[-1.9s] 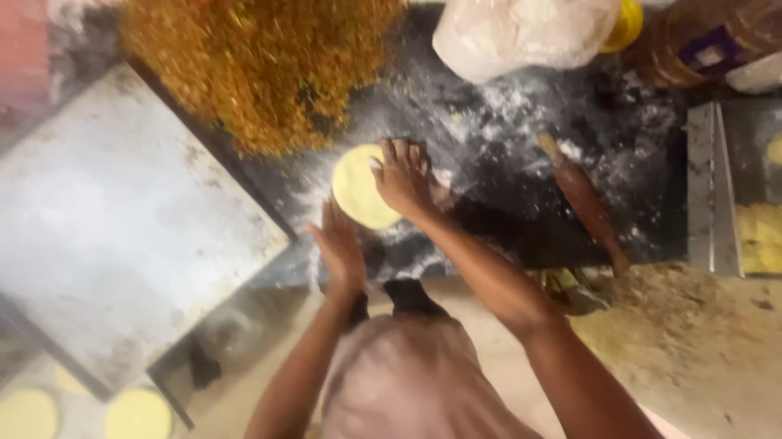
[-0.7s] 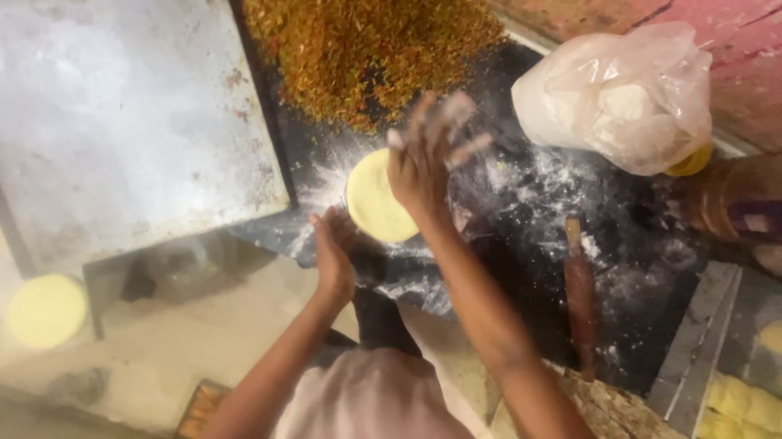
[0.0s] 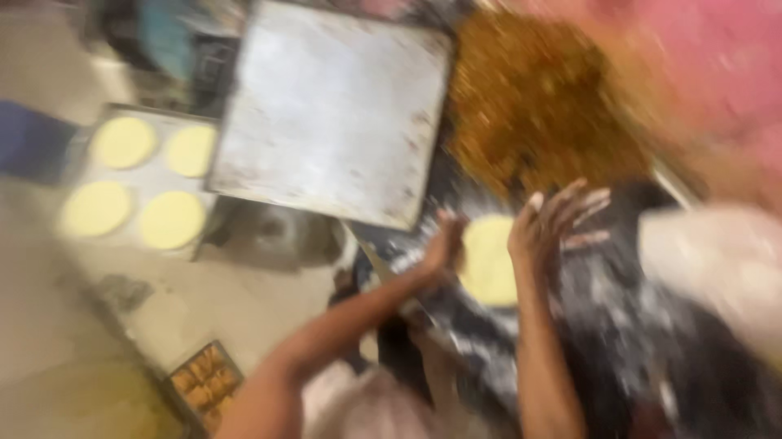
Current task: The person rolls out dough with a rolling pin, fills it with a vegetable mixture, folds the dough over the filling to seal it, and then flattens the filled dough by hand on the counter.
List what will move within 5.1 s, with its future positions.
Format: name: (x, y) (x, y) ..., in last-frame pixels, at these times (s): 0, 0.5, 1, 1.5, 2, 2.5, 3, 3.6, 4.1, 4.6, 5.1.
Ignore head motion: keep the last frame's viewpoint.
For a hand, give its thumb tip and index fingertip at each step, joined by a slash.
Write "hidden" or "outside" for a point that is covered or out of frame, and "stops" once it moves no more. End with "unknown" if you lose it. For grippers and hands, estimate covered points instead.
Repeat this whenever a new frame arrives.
thick round yellow dough disc: (496, 260) (506, 261) (498, 262) (515, 268) (515, 254) (516, 256) (499, 267) (391, 194) (402, 164) (380, 156) (380, 156)
wooden rolling pin: (650, 409) (650, 409) (650, 409) (650, 409) (650, 409) (650, 409) (650, 409) (650, 409) (650, 409) (650, 409) outside
left hand: (442, 218)/(468, 222) (424, 228)/(454, 245) (444, 189)/(471, 198) (439, 220)/(469, 230) (428, 249)/(460, 257) (400, 282)/(426, 290) (420, 275)/(405, 260) (361, 193)/(366, 183) (393, 194)/(395, 157) (607, 323)/(636, 297) outside
right hand: (531, 191)/(579, 176) (510, 215)/(554, 204) (564, 197)/(614, 188) (519, 222)/(562, 200) (534, 222)/(575, 199) (541, 232)/(585, 211) (515, 274)/(518, 250) (409, 198)/(420, 160) (444, 217)/(452, 200) (696, 380)/(740, 371) outside

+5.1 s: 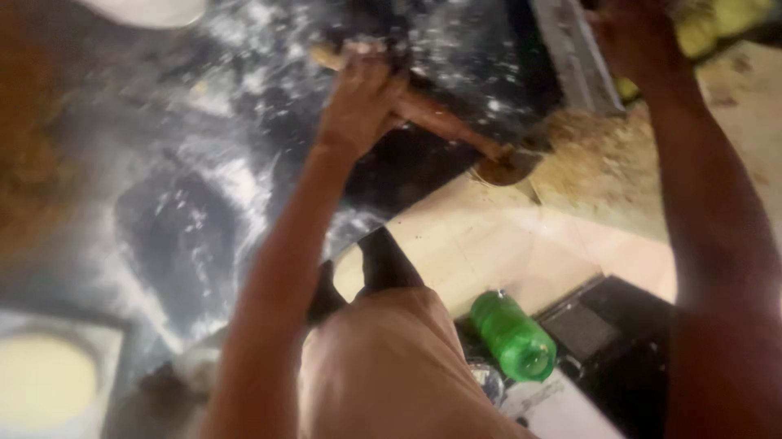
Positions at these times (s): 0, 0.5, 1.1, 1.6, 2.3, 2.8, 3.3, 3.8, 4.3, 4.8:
piece of yellow dough: hidden (446, 42) (168, 198) (168, 198) (168, 198) (147, 249) (78, 265) (78, 265) (87, 250) (142, 212)
wooden rolling pin: (413, 105) (125, 236) (99, 244) (119, 205) (177, 230) (211, 305) (166, 191) (193, 250) (198, 278) (148, 182)
left hand: (405, 119)/(406, 66) (144, 274)/(109, 291) (89, 307)/(51, 316) (83, 270)/(43, 255) (153, 285)/(115, 264) (178, 371)/(143, 357) (73, 214)/(45, 187) (160, 307)/(123, 293) (160, 347)/(119, 332) (45, 190)/outside
right hand: (529, 13)/outside (275, 127)/(273, 88) outside (118, 157)/(127, 90) (206, 210)/(197, 161) (154, 236)/(156, 211) (132, 137)/(121, 124) (186, 219)/(181, 190) (88, 233)/(97, 205) (113, 122)/(109, 114)

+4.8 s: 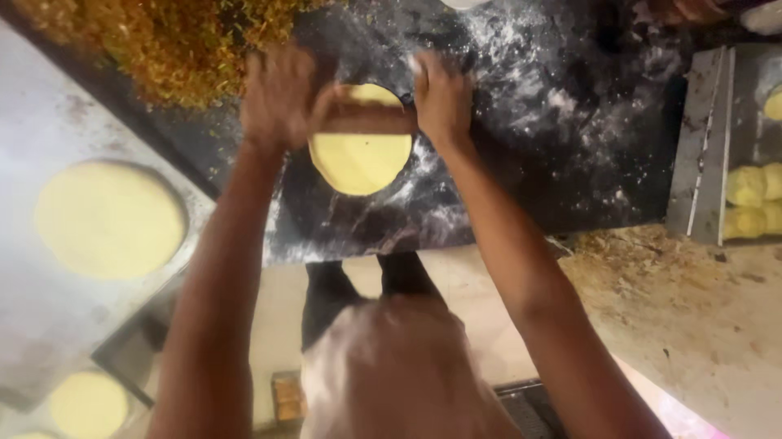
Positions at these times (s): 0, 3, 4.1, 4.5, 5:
piece of yellow dough: (360, 140) (360, 140) (370, 121) (393, 131) (186, 215)
wooden rolling pin: (357, 118) (347, 128) (533, 105) (531, 99) (531, 99)
left hand: (348, 85)/(304, 47) (303, 130)/(266, 96) (360, 101)/(356, 71) (389, 124)/(386, 100) (169, 218)/(161, 183)
right hand: (419, 66)/(418, 59) (421, 93)/(422, 81) (605, 111)/(615, 93) outside outside

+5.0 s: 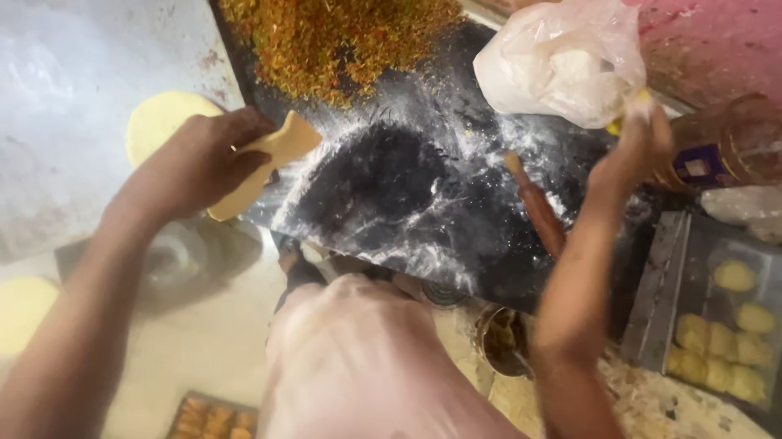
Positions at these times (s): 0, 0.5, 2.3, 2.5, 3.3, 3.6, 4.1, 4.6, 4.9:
piece of yellow dough: (269, 162) (344, 139) (366, 186) stops
handful of shredded vegetable filling: hidden hidden hidden hidden (287, 25) outside (348, 100) (352, 167) (359, 172)
left hand: (268, 153)/(275, 130) (310, 135)/(326, 117) (234, 2)/outside outside outside (105, 14)/outside (201, 72)/(246, 72) (308, 137)/(344, 125) (329, 135)/(359, 130)
right hand: (610, 113)/(610, 98) (349, 167)/(369, 134) unknown

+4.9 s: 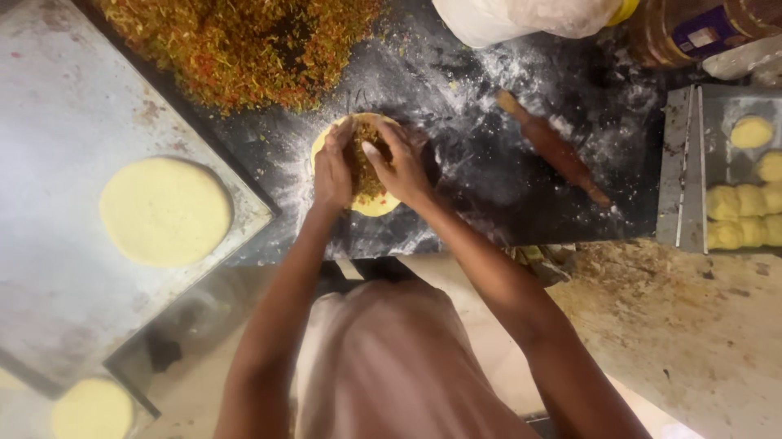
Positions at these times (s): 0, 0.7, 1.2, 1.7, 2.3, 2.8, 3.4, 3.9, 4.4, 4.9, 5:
piece of yellow dough: (365, 165) (365, 165) (365, 165) (365, 165) (365, 165) (378, 158) (384, 157) (366, 136) (361, 123) stops
handful of shredded vegetable filling: (368, 161) (349, 149) (370, 151) (378, 135) (378, 135) (385, 151) (386, 154) (369, 131) (358, 123) (369, 104) (366, 103)
left hand: (329, 138)/(350, 119) (254, 95)/(281, 87) (362, 116)/(371, 124) (355, 85)/(358, 47) (274, 16)/outside (360, 124)/(353, 124) (359, 134)/(361, 134) (320, 112)/(320, 113) (322, 113)/(323, 98) (332, 115)/(343, 83) (324, 114)/(334, 87)
right hand: (369, 146)/(371, 118) (330, 50)/(309, 34) (402, 151)/(405, 140) (411, 135)/(416, 127) (380, 111)/(386, 88) (401, 187)/(416, 183) (416, 172)/(418, 166) (423, 144)/(420, 138) (373, 117)/(375, 90) unknown

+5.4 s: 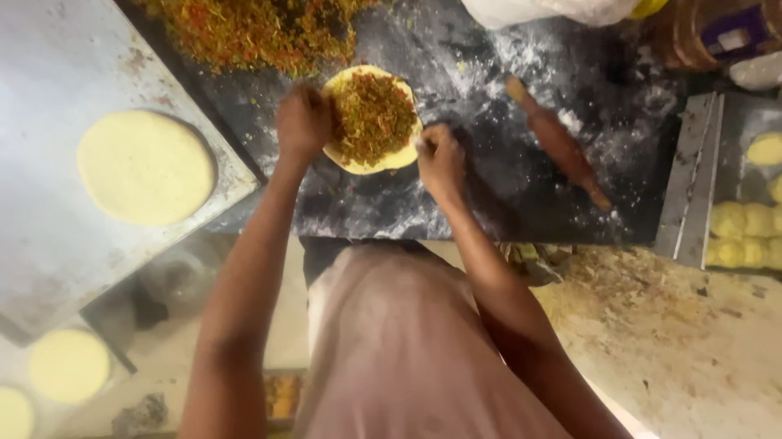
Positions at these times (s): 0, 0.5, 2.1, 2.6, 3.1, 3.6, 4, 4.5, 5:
piece of yellow dough: (370, 119) (359, 125) (350, 116) (347, 108) (355, 112) (350, 122) (356, 121) (351, 128) (353, 132)
handful of shredded vegetable filling: (371, 118) (354, 124) (344, 117) (333, 80) (355, 79) (340, 138) (339, 142) (334, 143) (343, 151)
left hand: (326, 101)/(314, 99) (309, 109)/(310, 105) (345, 117)/(341, 107) (341, 108)/(334, 102) (342, 104)/(341, 93) (341, 102)/(338, 87) (345, 107)/(341, 98) (347, 103)/(342, 102) (352, 105)/(351, 95)
right hand: (418, 143)/(425, 137) (421, 138)/(420, 129) (351, 98)/(340, 82) (327, 69)/(316, 72) (373, 77)/(354, 79) (375, 104)/(353, 101) (384, 101)/(377, 82) (364, 107)/(355, 95) (358, 118)/(352, 111)

